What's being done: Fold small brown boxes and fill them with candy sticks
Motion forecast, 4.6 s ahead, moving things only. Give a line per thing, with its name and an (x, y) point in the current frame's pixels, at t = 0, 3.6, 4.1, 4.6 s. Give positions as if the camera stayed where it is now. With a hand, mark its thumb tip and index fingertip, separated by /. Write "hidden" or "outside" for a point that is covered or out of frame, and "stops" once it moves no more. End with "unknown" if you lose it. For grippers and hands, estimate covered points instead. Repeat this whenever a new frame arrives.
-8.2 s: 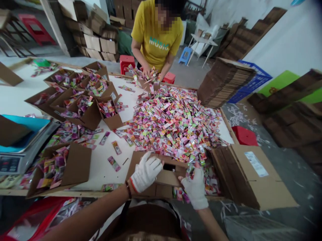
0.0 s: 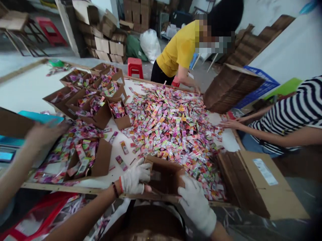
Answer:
small brown cardboard box: (164, 177) (133, 162) (130, 166) (127, 170)
handful of colorful candy sticks: hidden (153, 126) (142, 142) (130, 160)
left hand: (152, 187)/(147, 186) (121, 165)/(125, 165) unknown
right hand: (181, 193)/(179, 194) (155, 127)/(153, 125) unknown

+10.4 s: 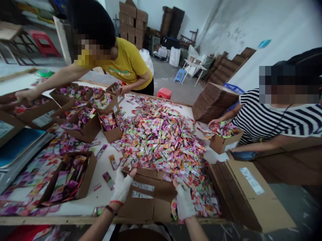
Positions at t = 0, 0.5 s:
small brown cardboard box: (150, 191) (154, 197)
left hand: (134, 168)/(128, 168) (145, 210)/(144, 211)
right hand: (177, 182)/(178, 188) (172, 184)/(173, 181)

